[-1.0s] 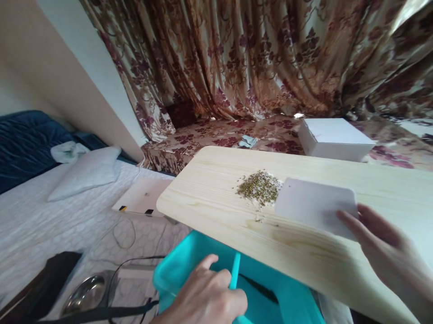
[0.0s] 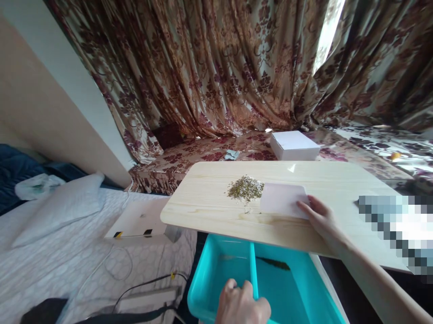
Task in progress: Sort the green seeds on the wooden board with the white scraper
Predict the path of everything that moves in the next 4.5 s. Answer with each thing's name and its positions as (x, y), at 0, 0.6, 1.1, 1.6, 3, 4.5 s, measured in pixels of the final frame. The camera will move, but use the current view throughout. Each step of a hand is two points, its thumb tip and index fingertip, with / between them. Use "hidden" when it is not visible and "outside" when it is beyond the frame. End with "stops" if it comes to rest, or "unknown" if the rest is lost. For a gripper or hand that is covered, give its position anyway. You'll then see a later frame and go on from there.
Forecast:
white plastic scraper: (283, 200) (281, 201) (272, 200) (273, 201) (274, 203) (267, 203)
teal two-compartment plastic bin: (260, 286) (258, 286) (263, 284) (268, 279) (272, 279) (272, 279)
left hand: (259, 317)/(260, 321) outside/(255, 307) (269, 321)/(265, 308) (270, 309)/(272, 300) (230, 207)/(231, 207) (235, 207)/(232, 205)
right hand: (297, 200)/(296, 198) (293, 201)/(292, 199) (283, 200)/(282, 199) (286, 203)/(285, 201) (286, 204)/(285, 201) (279, 203)/(278, 202)

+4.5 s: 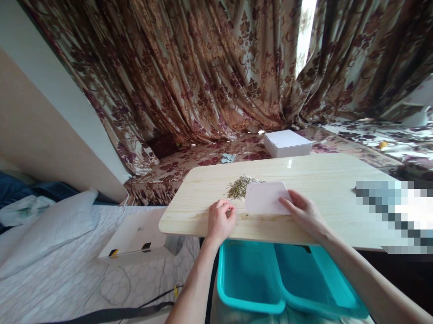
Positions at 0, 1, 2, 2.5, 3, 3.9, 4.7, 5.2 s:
white plastic scraper: (267, 198) (265, 200) (270, 197) (260, 196) (237, 202) (245, 207) (276, 206) (277, 186)
left hand: (236, 207)/(234, 206) (236, 206)/(233, 202) (235, 206)/(233, 202) (231, 203)/(229, 200) (209, 200)/(214, 199) (232, 217)/(235, 220) (264, 218)/(264, 227) (238, 208)/(235, 210)
right hand: (279, 196)/(279, 196) (276, 197)/(274, 196) (282, 196)/(282, 197) (271, 193)/(271, 192) (250, 199)/(249, 194) (256, 200)/(252, 196) (291, 201)/(287, 198) (292, 184)/(291, 184)

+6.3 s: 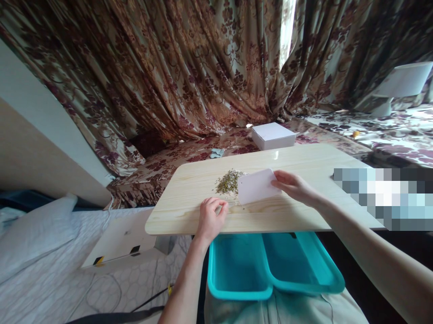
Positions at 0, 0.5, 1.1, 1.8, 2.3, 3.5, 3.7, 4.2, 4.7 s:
white plastic scraper: (258, 186) (255, 195) (239, 205) (278, 210) (267, 199) (259, 190) (257, 196) (253, 212) (252, 193)
left hand: (226, 204)/(228, 207) (232, 204)/(233, 204) (230, 215)/(229, 224) (273, 221)/(268, 233) (242, 201)/(243, 207) (222, 197)/(220, 197) (221, 197)/(219, 195) (211, 194)/(217, 198) (212, 195)/(217, 198)
right hand: (270, 181)/(270, 181) (266, 187)/(262, 186) (247, 194)/(241, 190) (286, 196)/(277, 192) (282, 195)/(283, 196) (275, 192)/(272, 191) (274, 196)/(272, 198) (270, 212)/(270, 212) (268, 194)/(265, 195)

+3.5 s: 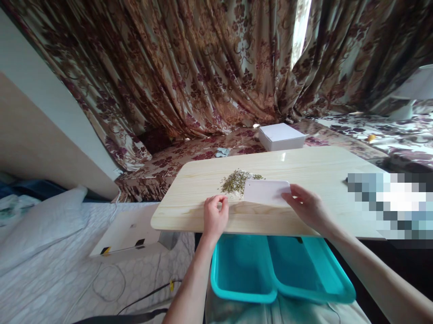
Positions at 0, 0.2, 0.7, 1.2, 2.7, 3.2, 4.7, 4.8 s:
white plastic scraper: (267, 192) (265, 198) (259, 213) (259, 194) (261, 183) (264, 187) (263, 185) (259, 189)
left hand: (228, 197)/(226, 196) (227, 197)/(225, 194) (217, 193)/(223, 197) (219, 194)/(223, 197) (214, 192)/(220, 197) stops
right hand: (284, 194)/(280, 193) (282, 199)/(280, 201) (278, 214)/(278, 215) (276, 196)/(273, 197) (277, 185)/(272, 185) (280, 187)/(277, 188) (277, 180)/(278, 184) (271, 182)/(274, 186)

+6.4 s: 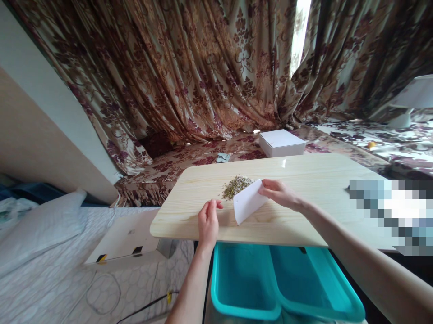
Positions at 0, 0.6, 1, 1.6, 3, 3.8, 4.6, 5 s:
white plastic scraper: (250, 201) (234, 210) (245, 213) (285, 229) (262, 192) (266, 196) stops
right hand: (259, 190)/(260, 193) (245, 197)/(246, 198) (255, 198)/(258, 199) (290, 208)/(292, 210) (279, 192)/(281, 198) (278, 189)/(285, 197) (278, 189)/(281, 196) (277, 189)/(279, 195)

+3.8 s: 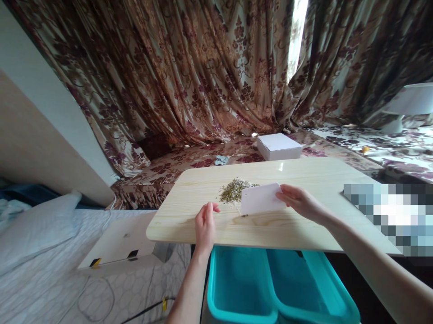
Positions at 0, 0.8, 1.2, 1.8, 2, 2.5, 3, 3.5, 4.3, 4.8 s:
white plastic scraper: (262, 199) (262, 200) (260, 199) (255, 204) (250, 208) (260, 215) (290, 226) (265, 204) (261, 204) (261, 205)
right hand: (274, 193)/(281, 201) (275, 193)/(277, 200) (274, 193)/(275, 198) (268, 197)/(266, 196) (264, 199)/(262, 199) (273, 201)/(271, 201) (301, 209)/(306, 213) (284, 204)/(281, 204) (280, 202)/(278, 204) (279, 202)/(278, 205)

